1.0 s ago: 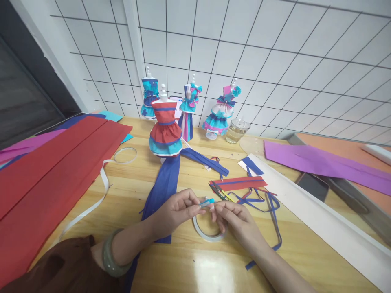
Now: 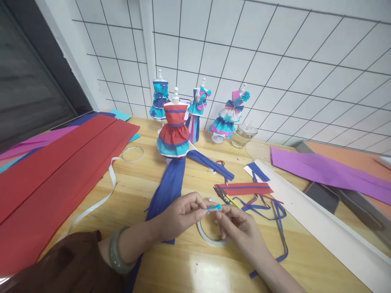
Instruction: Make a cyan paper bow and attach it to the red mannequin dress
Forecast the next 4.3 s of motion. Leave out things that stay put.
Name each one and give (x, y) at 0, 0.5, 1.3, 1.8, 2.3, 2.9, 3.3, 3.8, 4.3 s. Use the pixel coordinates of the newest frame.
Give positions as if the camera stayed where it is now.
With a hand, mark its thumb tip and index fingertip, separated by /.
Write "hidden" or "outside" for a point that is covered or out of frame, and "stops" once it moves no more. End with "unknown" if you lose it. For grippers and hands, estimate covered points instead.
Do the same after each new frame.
right hand: (216, 213)/(213, 217) (215, 214)/(212, 214) (220, 210)/(218, 223) stops

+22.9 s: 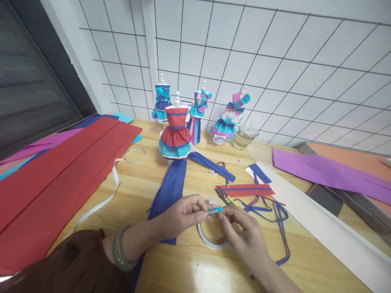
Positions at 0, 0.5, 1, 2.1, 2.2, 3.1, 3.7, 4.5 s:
small folded cyan paper piece: (216, 211) (215, 208) (215, 209) (215, 210) (215, 209) (214, 203) (212, 200) (214, 215)
left hand: (209, 215)/(207, 215) (209, 213)/(206, 213) (208, 213)/(206, 214) (209, 214)/(206, 215) (210, 214)/(207, 214) (208, 208)/(206, 209) (207, 206)/(209, 205) (210, 219)/(215, 214)

